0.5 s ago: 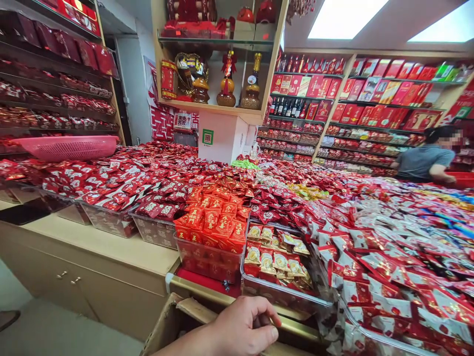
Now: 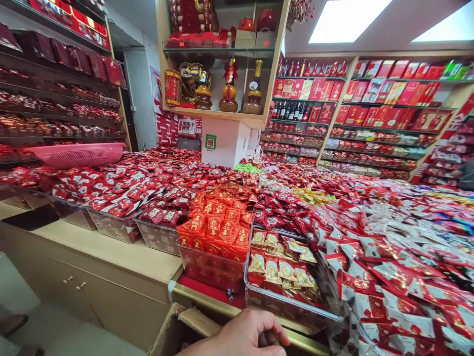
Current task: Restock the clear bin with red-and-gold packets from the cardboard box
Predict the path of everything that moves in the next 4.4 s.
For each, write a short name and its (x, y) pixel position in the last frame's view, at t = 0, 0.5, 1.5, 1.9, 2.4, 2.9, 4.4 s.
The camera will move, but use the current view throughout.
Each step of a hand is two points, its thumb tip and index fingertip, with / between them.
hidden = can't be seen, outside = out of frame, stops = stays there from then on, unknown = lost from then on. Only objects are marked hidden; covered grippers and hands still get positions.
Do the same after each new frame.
red-and-gold candy packet: hidden (283, 293) (286, 307) (287, 234) (285, 241) (286, 241) hidden
red-and-gold candy packet: hidden (271, 310) (260, 301) (260, 303) (266, 316) (269, 320) (271, 323)
red-and-gold candy packet: hidden outside (267, 343) (271, 341) outside outside outside
left hand: outside/(293, 353) (278, 327)/(288, 293) (281, 315)/(269, 291) (279, 308)/(270, 292) (284, 326)/(277, 300) (284, 334)/(281, 303) (284, 339)/(284, 310)

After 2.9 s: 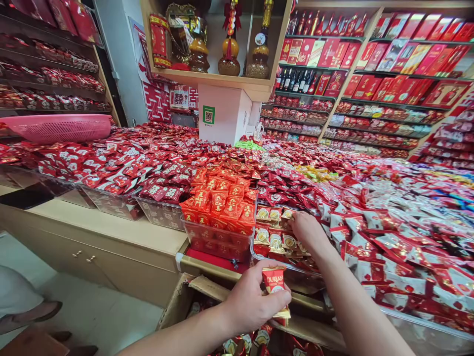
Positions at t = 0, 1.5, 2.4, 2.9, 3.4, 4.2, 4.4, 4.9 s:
red-and-gold candy packet: (275, 284) (276, 286) (276, 287) (277, 287) (277, 285) (272, 277) (288, 289) (287, 268)
red-and-gold candy packet: (282, 318) (282, 323) (279, 323) hidden hidden (280, 312) (278, 326) (278, 306)
left hand: (290, 295)/(286, 269) (290, 299)/(288, 275) (289, 304)/(287, 276) (291, 300)/(290, 277) (290, 302)/(289, 279) (286, 288)/(279, 255) (299, 313)/(281, 256) (290, 279)/(271, 245)
right hand: (291, 220)/(292, 222) (291, 216)/(293, 222) (305, 227)/(300, 229) (282, 221)/(276, 212) (300, 227)/(294, 225) (279, 258)/(275, 240) (293, 280)/(293, 271) (293, 288)/(296, 280)

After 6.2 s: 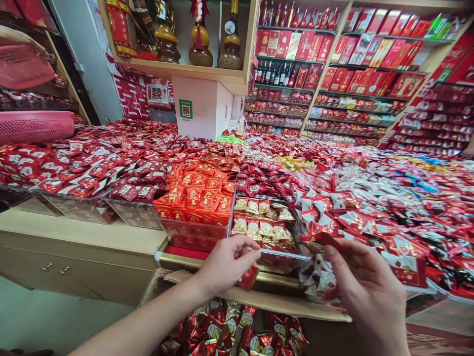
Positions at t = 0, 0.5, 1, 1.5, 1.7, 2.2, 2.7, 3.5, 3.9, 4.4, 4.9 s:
red-and-gold candy packet: (249, 276) hidden hidden hidden hidden hidden (242, 237) (241, 242) (241, 244) (239, 245) (237, 245)
left hand: (260, 251)/(262, 251) (283, 247)/(287, 247) (289, 248)/(285, 243) (275, 242)/(272, 238) (278, 242)/(273, 238) (275, 249)/(270, 247) (271, 252)/(266, 250) (264, 251)/(264, 247) (270, 250)/(266, 246) (260, 252)/(262, 253) unknown
right hand: (328, 253)/(334, 243) (331, 253)/(334, 246) (333, 253)/(334, 245) (331, 255)/(329, 247) (329, 256)/(328, 249) (324, 257)/(323, 250) (302, 229)/(293, 226) (288, 242)/(279, 243) (290, 244)/(280, 241) (285, 242)/(279, 241) (275, 242)/(270, 242)

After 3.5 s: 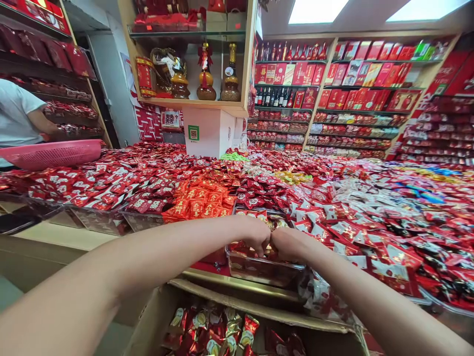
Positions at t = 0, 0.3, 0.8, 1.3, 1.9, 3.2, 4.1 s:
red-and-gold candy packet: (239, 251) (239, 253) (237, 253) (235, 253) (231, 252) (240, 255) (237, 272)
right hand: (283, 251)/(275, 252) (284, 253)/(276, 250) (281, 251)/(275, 251) (271, 251)/(267, 252) unknown

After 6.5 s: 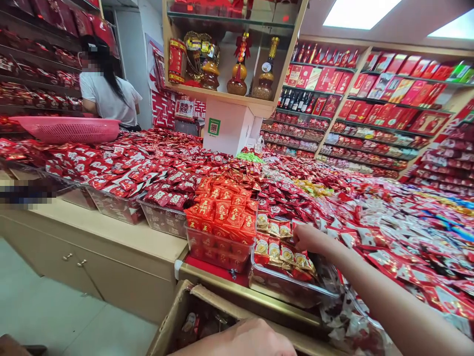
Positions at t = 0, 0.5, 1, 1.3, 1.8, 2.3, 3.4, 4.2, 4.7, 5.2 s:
red-and-gold candy packet: hidden (271, 319) (279, 296) (280, 295) (319, 274) (323, 274) (314, 280) (291, 287) (295, 294) (298, 248)
right hand: (297, 245)/(299, 246) (287, 267)/(284, 267) (295, 298)/(288, 294) (294, 299)/(289, 279) (320, 289)/(320, 285) (328, 287)/(328, 280) (324, 291)/(323, 286) (303, 300)/(312, 296) (298, 310)/(300, 288) (300, 253)/(303, 250)

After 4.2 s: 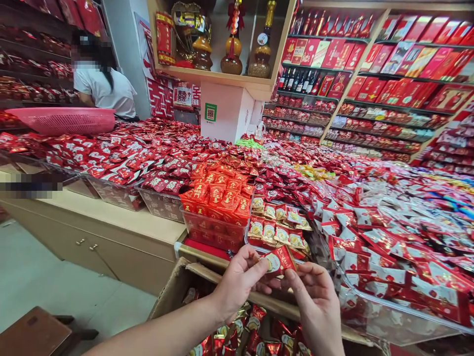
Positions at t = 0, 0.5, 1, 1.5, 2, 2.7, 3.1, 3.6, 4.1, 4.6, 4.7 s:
red-and-gold candy packet: (278, 262) (281, 268) (288, 227) (261, 226) hidden hidden hidden hidden hidden hidden hidden
left hand: (271, 260)/(262, 266) (275, 287)/(275, 289) (269, 287)/(279, 284) (271, 297)/(283, 296) (275, 302)/(287, 304) (275, 248)/(275, 243) (285, 251)/(285, 247) (275, 238)/(273, 231) (281, 243)/(276, 237) (285, 252)/(277, 241) (290, 256)/(283, 241)
right hand: (288, 274)/(298, 270) (282, 281)/(286, 263) (288, 231)/(293, 229) (259, 223)/(262, 227) (273, 244)/(271, 243) (296, 252)/(287, 248) (296, 245)/(291, 246) (299, 239)/(289, 242) (304, 241)/(294, 245) (305, 252)/(295, 243) (303, 241)/(298, 240)

